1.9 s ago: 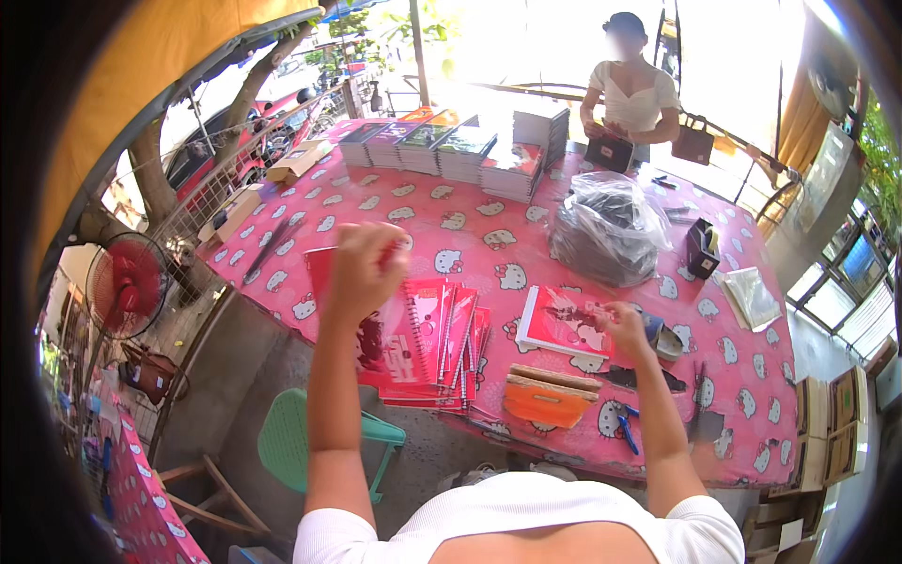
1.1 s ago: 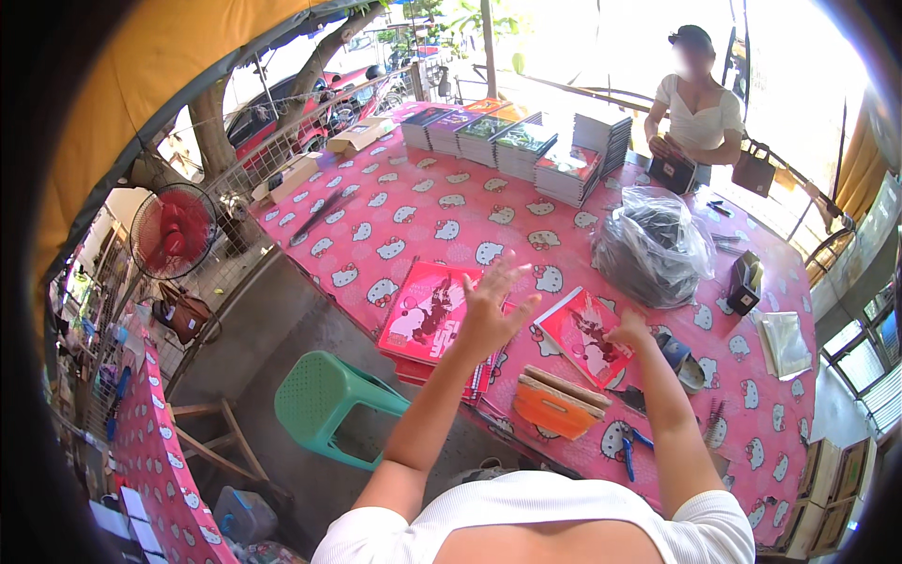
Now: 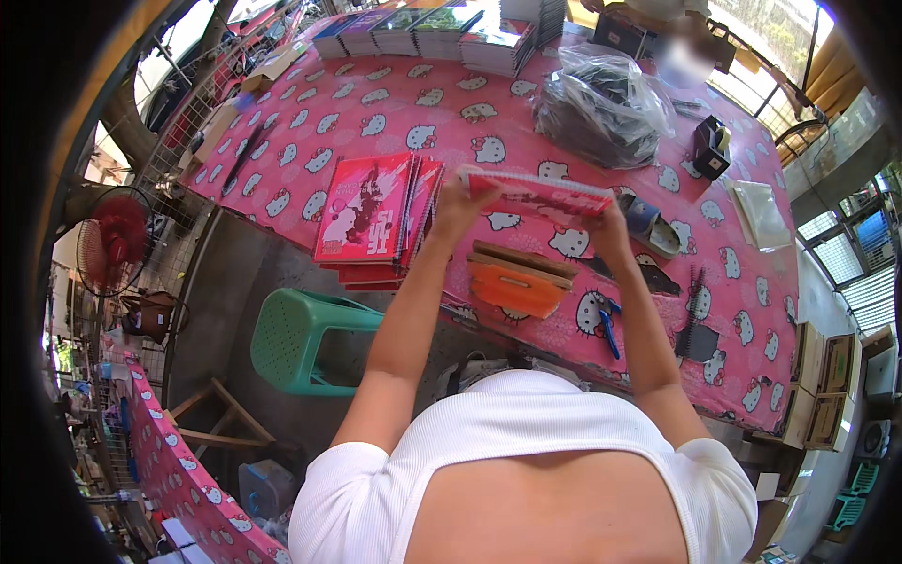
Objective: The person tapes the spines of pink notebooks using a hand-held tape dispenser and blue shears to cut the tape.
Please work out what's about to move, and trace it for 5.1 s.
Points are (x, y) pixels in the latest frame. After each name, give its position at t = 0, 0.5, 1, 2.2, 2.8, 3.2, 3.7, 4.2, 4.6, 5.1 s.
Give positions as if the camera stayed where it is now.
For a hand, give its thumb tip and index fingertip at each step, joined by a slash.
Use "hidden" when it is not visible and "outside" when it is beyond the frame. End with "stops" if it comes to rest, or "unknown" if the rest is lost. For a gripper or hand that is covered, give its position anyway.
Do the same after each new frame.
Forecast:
pink tennis-cover notebook: (538, 197) (530, 201) (544, 264) (524, 260) (517, 256) (518, 281) stops
left hand: (497, 190)/(487, 179) (497, 200)/(485, 185) (505, 222)/(467, 176) (569, 292)/(571, 285) (573, 292)/(572, 284) (573, 262)/(573, 238) (192, 417)/(147, 346) (249, 489)/(238, 541) (251, 450)/(233, 372) (289, 462)/(252, 432)
right hand: (574, 219)/(579, 201) (566, 233)/(566, 215) (561, 294)/(560, 277) (604, 294)/(599, 280) (610, 299)/(599, 284) (618, 267)/(616, 244) (406, 442)/(339, 382) (392, 456)/(326, 418) (407, 466)/(344, 438) (411, 464)/(357, 440)

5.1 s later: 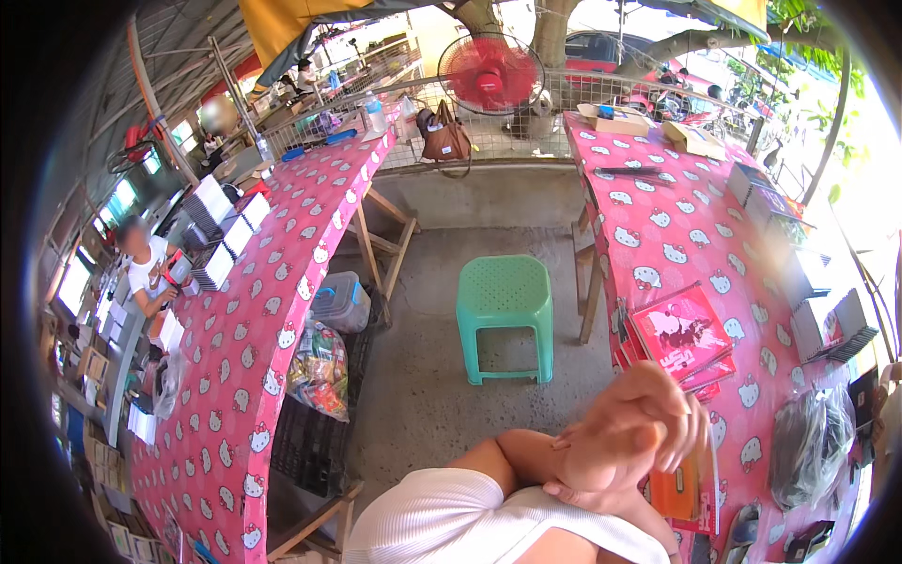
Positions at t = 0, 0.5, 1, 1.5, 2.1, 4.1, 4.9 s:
pink tennis-cover notebook: (709, 479) (709, 479) (709, 479) (709, 479) (709, 479) (723, 488) (730, 477)
spiral binding coil: hidden hidden hidden hidden hidden (704, 532) (717, 514)
left hand: (646, 442)/(673, 409) (724, 445)/(726, 438) (689, 392)/(711, 426) (707, 416)/(735, 457) (703, 520)/(743, 494) (695, 513)/(704, 507) (704, 506)/(724, 489)
right hand: (566, 494)/(572, 445) (570, 495)/(592, 433) (589, 518)/(622, 445) (606, 524)/(623, 465) (680, 551)/(737, 524) (698, 529)/(712, 524) (718, 511)/(720, 512)

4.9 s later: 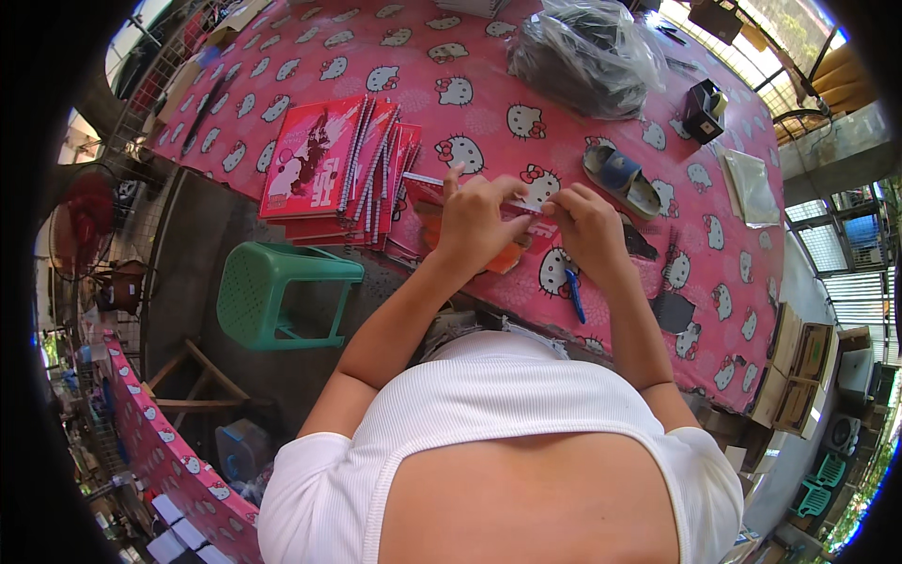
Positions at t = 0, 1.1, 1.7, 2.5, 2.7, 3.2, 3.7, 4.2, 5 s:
pink tennis-cover notebook: (482, 197) (498, 219) (502, 214) (493, 210) (500, 209) (500, 198) (471, 198) (468, 198) (463, 198)
blue slide sandal: (620, 179) (551, 186) (550, 166) (499, 148) (576, 154) (569, 162) stops
spiral binding coil: (552, 210) (511, 205) (511, 205) (511, 205) (502, 202) (504, 186) (472, 191) (470, 191) (465, 191)
left hand: (530, 220)/(522, 188) (506, 215)/(489, 187) (469, 201)/(444, 178) (439, 192)/(427, 161) (455, 196)/(444, 177) (463, 189)/(449, 182) (464, 194)/(453, 176) unknown
right hand: (547, 209)/(553, 205) (557, 209)/(552, 174) (535, 201)/(522, 170) (528, 168)/(521, 146) (596, 175)/(601, 154) (463, 261)/(492, 198) (489, 195)/(496, 186) (300, 246)/(283, 212) (479, 225)/(485, 182)

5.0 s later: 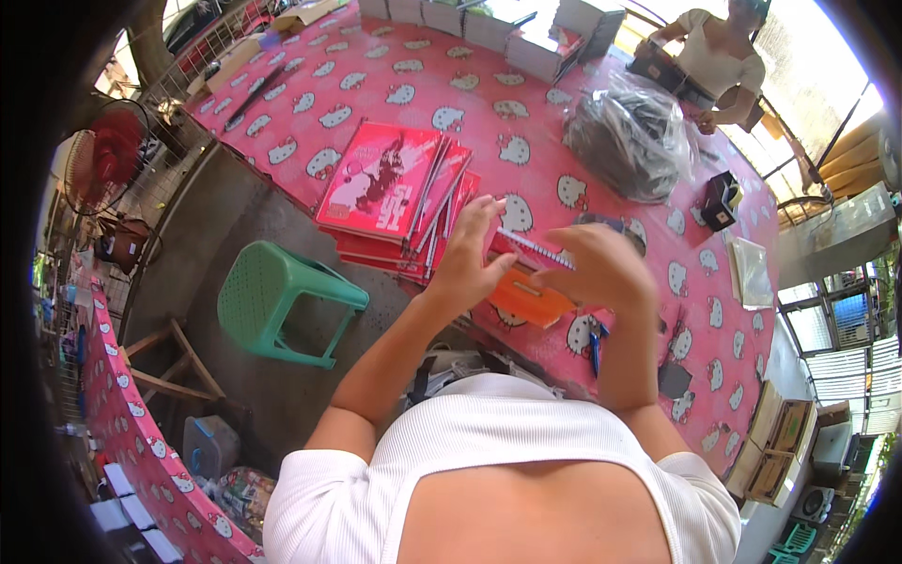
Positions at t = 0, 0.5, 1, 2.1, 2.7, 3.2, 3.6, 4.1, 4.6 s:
pink tennis-cover notebook: (533, 254) (528, 251) (510, 249) (525, 256) (527, 269) (374, 191) (400, 189) (426, 211) (430, 213)
stack of pink spiral notebooks: (419, 214) (419, 214) (419, 214) (419, 214) (419, 214) (419, 214) (419, 214) (419, 215) (436, 204)
blue-handled shears: (596, 343) (596, 343) hidden (599, 338) (573, 347) (605, 342) stops
orange and wood notebook holder: (530, 295) (530, 295) (530, 295) (530, 295) (530, 295) (530, 295) (573, 281) stops
spiral binding coil: (536, 248) (516, 239) (507, 239) (572, 284) (579, 289) (436, 211) (359, 174) (380, 197) (386, 190)
left hand: (509, 245)/(505, 205) (509, 244)/(506, 222) (501, 248)/(501, 231) (556, 311)/(554, 295) (548, 304)/(556, 297) (305, 210)/(304, 224) (346, 177)/(328, 167) (400, 166)/(414, 175) (419, 158)/(432, 172)
right hand: (544, 280)/(552, 243) (524, 281)/(539, 251) (500, 279)/(522, 259) (590, 356)/(602, 325) (589, 351)/(576, 336) (537, 310)/(558, 271) (576, 263)/(608, 235) (477, 188)/(459, 207) (477, 201)/(460, 210)

